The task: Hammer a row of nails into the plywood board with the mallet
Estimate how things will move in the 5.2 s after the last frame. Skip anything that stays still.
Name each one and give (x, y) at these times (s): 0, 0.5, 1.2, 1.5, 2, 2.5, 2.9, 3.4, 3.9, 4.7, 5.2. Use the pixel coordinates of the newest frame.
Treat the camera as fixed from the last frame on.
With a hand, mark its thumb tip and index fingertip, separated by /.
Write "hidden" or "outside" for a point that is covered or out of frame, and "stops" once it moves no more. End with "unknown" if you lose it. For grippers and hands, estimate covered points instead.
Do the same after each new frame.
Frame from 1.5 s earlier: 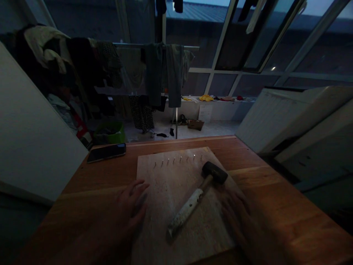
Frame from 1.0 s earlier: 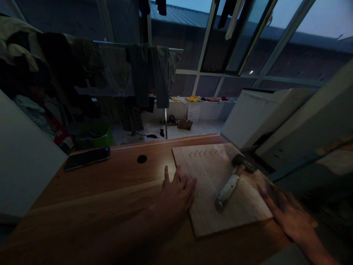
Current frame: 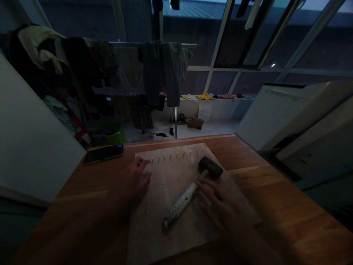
mallet with white handle: (193, 188) (209, 195) (209, 195) (209, 195) (209, 195) (209, 195) (209, 195) (209, 195) (209, 195) (212, 202) (228, 186)
plywood board: (181, 193) (179, 194) (179, 194) (179, 194) (179, 194) (179, 194) (179, 194) (137, 206) (141, 205) (181, 199) (181, 199)
left hand: (148, 172)/(151, 165) (157, 157)/(154, 152) (166, 158)/(168, 154) (169, 156)/(171, 155) (171, 156)/(172, 155) (164, 175)/(166, 165) (143, 195)/(143, 190) (88, 205)/(92, 205) unknown
right hand: (204, 202)/(195, 183) (201, 191)/(199, 190) (190, 150)/(187, 146) (189, 151)/(184, 150) (180, 153)/(176, 156) (181, 169)/(175, 170) (233, 201)/(227, 193) (197, 220)/(192, 200) (197, 219)/(189, 201) (207, 193)/(208, 179) (221, 185)/(219, 170)

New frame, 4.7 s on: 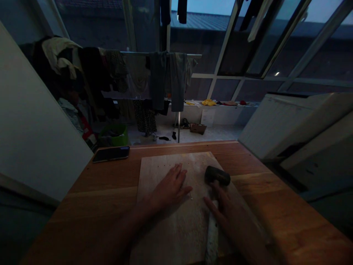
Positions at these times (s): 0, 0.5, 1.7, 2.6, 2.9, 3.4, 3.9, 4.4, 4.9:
mallet with white handle: (214, 205) (230, 190) (227, 182) (228, 179) (226, 182) (228, 182) (229, 181) (224, 183) (219, 182)
small steel nail: hidden (201, 170) (204, 158) (204, 159) (204, 160) stops
left hand: (190, 188)/(187, 172) (200, 172)/(204, 170) (202, 158)/(205, 158) (204, 161)/(205, 152) (203, 162)/(204, 153) (203, 163)/(205, 154) (204, 195)/(206, 192) (196, 158)/(199, 155) (195, 161)/(199, 160)
right hand: (210, 197)/(210, 183) (224, 189)/(222, 175) (216, 165)/(217, 170) (216, 159)/(213, 161) (213, 163)/(212, 166) (215, 162)/(213, 164) (219, 160)/(216, 161) (215, 161)/(212, 163) (209, 163)/(207, 164)

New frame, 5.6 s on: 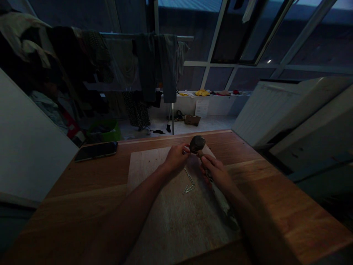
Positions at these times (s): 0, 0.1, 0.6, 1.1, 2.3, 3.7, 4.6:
left hand: (189, 154)/(192, 148) (189, 155)/(192, 148) (188, 159)/(187, 156) (191, 175)/(188, 171) (180, 155)/(184, 146) (187, 180)/(186, 180) (171, 158)/(173, 159)
right hand: (199, 157)/(200, 164) (199, 157)/(200, 164) (202, 155)/(199, 156) (204, 154)/(200, 155) (194, 152)/(194, 159) (201, 153)/(198, 156) (198, 154)/(196, 155)

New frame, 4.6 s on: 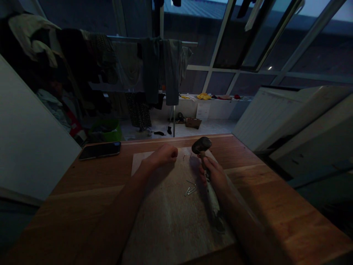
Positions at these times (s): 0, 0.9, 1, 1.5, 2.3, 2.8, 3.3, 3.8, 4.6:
mallet with white handle: (208, 179) (196, 180) (197, 180) (195, 181) (207, 176) (209, 176) (210, 176) (205, 178) (189, 181)
left hand: (173, 159)/(175, 161) (176, 159)/(176, 160) (176, 159)/(176, 160) (177, 159)/(177, 160) (181, 168)/(181, 163) (189, 182)/(192, 179) (194, 179)/(197, 180) (169, 158)/(171, 158) (169, 160)/(172, 151)
right hand: (201, 157)/(198, 158) (188, 159)/(184, 159) (187, 160)/(184, 159) (186, 160)/(182, 159) (200, 154)/(196, 156) (203, 154)/(199, 157) (205, 154)/(203, 158) (199, 155)/(196, 157) (180, 160)/(177, 160)

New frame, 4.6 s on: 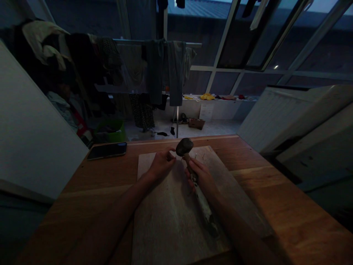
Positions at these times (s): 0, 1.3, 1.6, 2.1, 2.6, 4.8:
mallet with white handle: (195, 182) (211, 176) (209, 176) (208, 177) (208, 177) (213, 175)
small steel nail: hidden hidden hidden hidden (188, 167) (169, 160)
left hand: (174, 160)/(177, 152) (191, 194)/(193, 197) (194, 195)/(193, 199) (194, 194)/(193, 196) (183, 179)/(191, 174) unknown
right hand: (186, 160)/(183, 160) (205, 155)/(202, 156) (203, 155)/(201, 159) (202, 155)/(199, 159) (202, 155)/(200, 162) (206, 154)/(204, 155)

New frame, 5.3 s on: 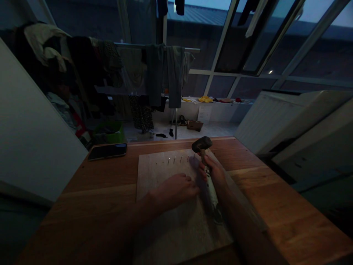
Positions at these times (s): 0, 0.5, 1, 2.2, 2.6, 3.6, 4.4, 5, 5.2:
mallet with white handle: (208, 176) (207, 177) (202, 179) (211, 175) (210, 174) (197, 181) (173, 190) (198, 193) (204, 193)
left hand: (189, 190)/(193, 197) (162, 160)/(164, 159) (163, 162)/(164, 162) (187, 179)/(192, 180) (192, 191)/(190, 193) (156, 162)/(157, 162) (155, 163)/(157, 163) (149, 166)/(148, 159) (143, 180)/(141, 171)
right hand: (202, 156)/(198, 156) (200, 156)/(197, 156) (194, 158)/(192, 158) (204, 155)/(199, 154) (204, 155)/(200, 154) (188, 161)/(185, 160) (159, 170)/(160, 175) unknown

